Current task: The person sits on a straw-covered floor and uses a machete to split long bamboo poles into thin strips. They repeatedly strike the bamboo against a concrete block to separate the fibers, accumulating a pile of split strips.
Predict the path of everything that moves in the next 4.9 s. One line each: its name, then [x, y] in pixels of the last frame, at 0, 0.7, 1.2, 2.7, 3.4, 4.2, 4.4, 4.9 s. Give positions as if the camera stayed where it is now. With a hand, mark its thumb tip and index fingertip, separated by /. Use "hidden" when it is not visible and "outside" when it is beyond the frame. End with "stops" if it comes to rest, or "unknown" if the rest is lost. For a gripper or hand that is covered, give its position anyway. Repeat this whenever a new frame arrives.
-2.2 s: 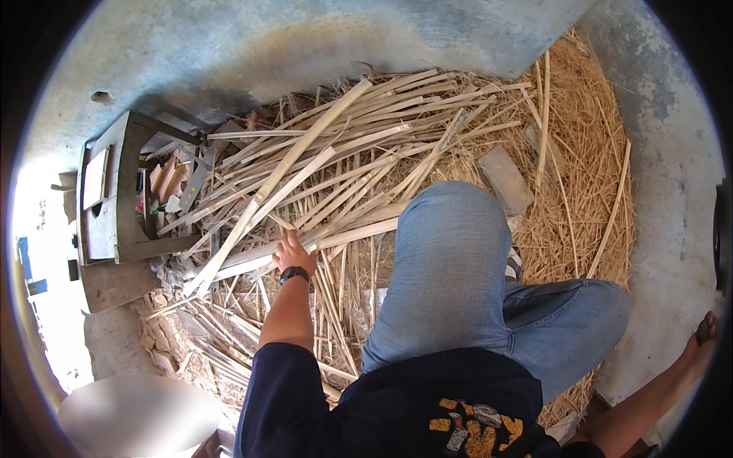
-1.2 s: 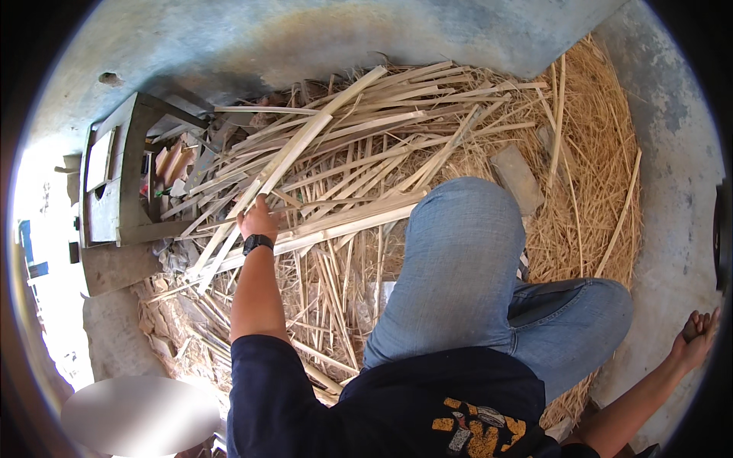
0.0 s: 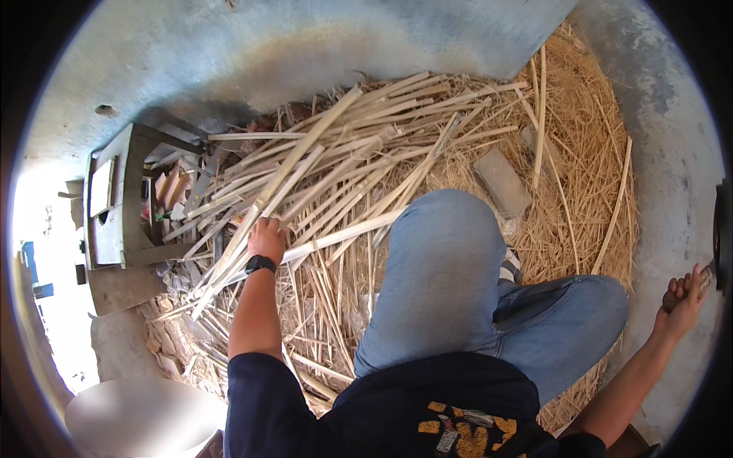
long split bamboo strip: [295, 208] [458, 52] [529, 96] [603, 44] [584, 40] [591, 16] outside outside
machete with wooden handle: [701, 278] [688, 174] [688, 194] [656, 140] [663, 172] [619, 154] [594, 126] [558, 99]
left hand: [286, 231]/[278, 224] [374, 143]/[356, 122] [567, 126]/[564, 114] unknown
right hand: [699, 269]/[696, 272] [658, 203]/[654, 197] [659, 218]/[660, 207] [621, 201]/[624, 187] [638, 197]/[635, 186] [591, 225]/[585, 211] [568, 221]/[567, 202] [535, 197]/[535, 181]

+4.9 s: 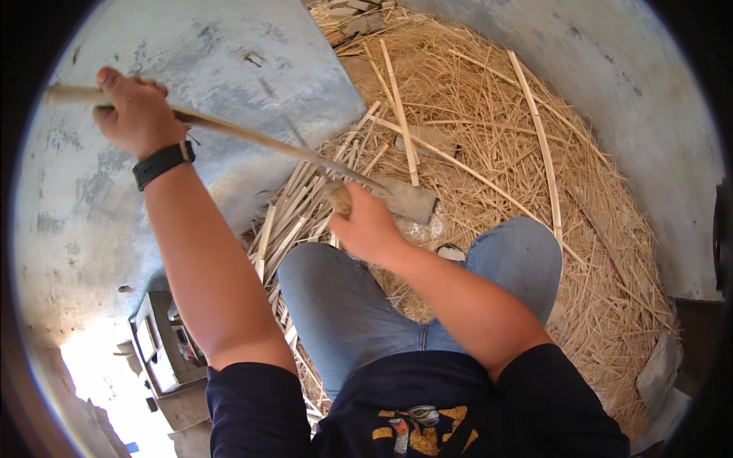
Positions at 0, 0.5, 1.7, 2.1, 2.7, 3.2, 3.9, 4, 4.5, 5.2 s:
long split bamboo strip: [218, 126] [217, 154] [221, 173] [220, 181] [213, 168] [209, 155] [206, 148] [210, 146] [216, 135] [230, 144]
machete with wooden handle: [304, 143] [315, 179] [321, 188] [324, 192] [285, 180] [290, 170] [288, 165] [263, 167] [288, 166] [307, 174]
left hand: [105, 69]/[120, 84] [101, 116]/[107, 127] [100, 155]/[111, 160] [99, 169]/[108, 172] [93, 150]/[103, 153] [96, 135]/[106, 139] [100, 112]/[109, 119] [101, 109]/[110, 115] [107, 94]/[115, 101] [103, 102]/[109, 110]
right hand: [339, 220]/[344, 205] [343, 228]/[348, 214] [358, 236]/[363, 220] [350, 238]/[355, 220] [324, 229]/[326, 215] [322, 224]/[328, 211] [320, 223]/[326, 212] [310, 224]/[315, 209] [319, 219]/[324, 207] [337, 221]/[341, 207]

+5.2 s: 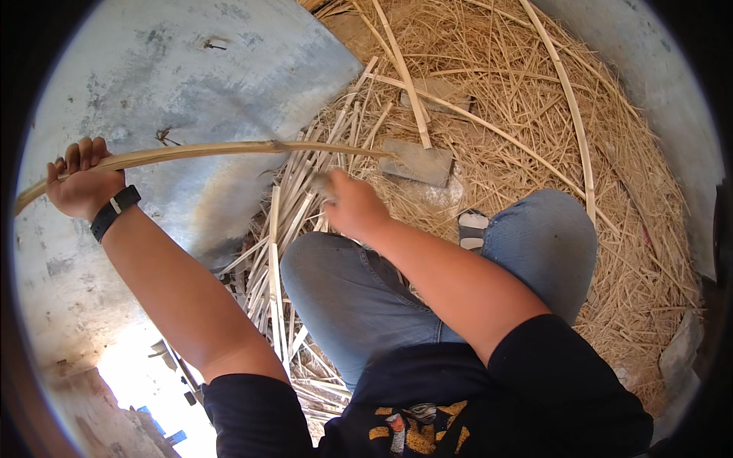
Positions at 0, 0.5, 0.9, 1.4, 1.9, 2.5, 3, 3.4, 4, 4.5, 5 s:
long split bamboo strip: [197, 150] [187, 192] [175, 226] [169, 231] [173, 244] [170, 251] [172, 280] [172, 242] [190, 265] [161, 304] [146, 216]
machete with wooden handle: [292, 158] [231, 171] [325, 105] [352, 62] [251, 173] [256, 139] [354, 75] [348, 61] [408, 24] outside [353, 30]
left hand: [56, 165]/[64, 168] [46, 258]/[61, 254] unknown
right hand: [334, 206]/[338, 188] [304, 214]/[307, 194] [375, 151]/[378, 131] [396, 125]/[402, 106] [352, 162]/[351, 141] [355, 163]/[355, 143] [384, 120]/[390, 101] [387, 120]/[395, 98] [406, 90]/[417, 86] [423, 70]/[434, 71] [373, 111]/[382, 103]

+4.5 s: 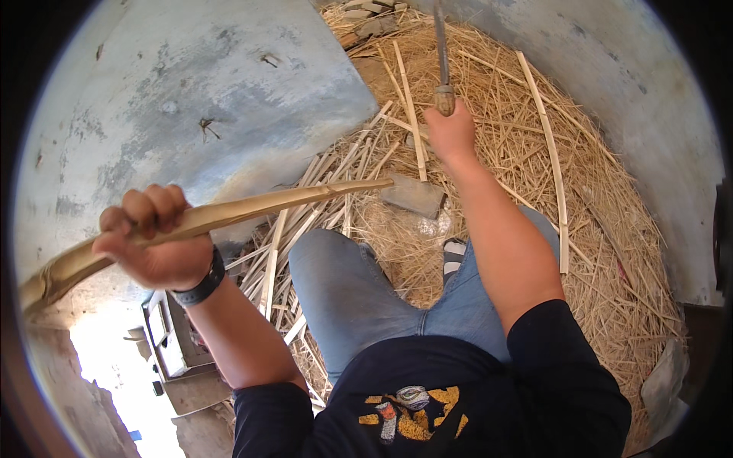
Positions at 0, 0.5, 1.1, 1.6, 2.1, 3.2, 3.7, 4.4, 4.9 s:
long split bamboo strip: [218, 215] [223, 155] [218, 131] [219, 145] [220, 154] [215, 153] [216, 149] [216, 144] [219, 141]
machete with wooden handle: [442, 60] [385, 76] [360, 159] [325, 152] [323, 159] [342, 160] [340, 164] [341, 160] [347, 160]
left hand: [94, 261]/[130, 232] [101, 134]/[133, 133] [112, 107]/[138, 124] [102, 143]/[130, 150] [102, 156]/[126, 161] [104, 150]/[131, 160] [105, 142]/[132, 152] [107, 134]/[134, 146] [111, 129]/[137, 144]
right hand: [429, 112]/[437, 114] [390, 135]/[396, 132] [368, 209]/[374, 198] [363, 207]/[363, 194] [362, 213]/[359, 195] [356, 194]/[365, 190] [352, 192]/[358, 195] stops

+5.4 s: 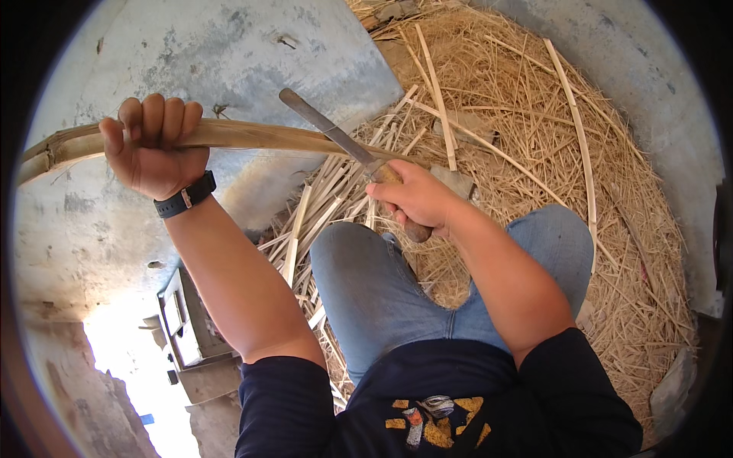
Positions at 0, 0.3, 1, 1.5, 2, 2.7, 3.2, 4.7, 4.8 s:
long split bamboo strip: [231, 134] [232, 128] [198, 145] [207, 116] [200, 118] [212, 107] [215, 111] [249, 110] [250, 108]
machete with wooden handle: [349, 147] [350, 143] [360, 141] [345, 137] [317, 138] [325, 140] [338, 148] [378, 149] [398, 165]
left hand: [105, 125]/[135, 135] [107, 108]/[140, 125] unknown
right hand: [376, 189]/[380, 186] [377, 186]/[382, 184] [384, 184]/[385, 177] [374, 186]/[374, 182] [360, 192]/[367, 181] [365, 197]/[381, 167] [377, 198]/[386, 180] [414, 195]/[424, 180] [437, 212]/[447, 196]

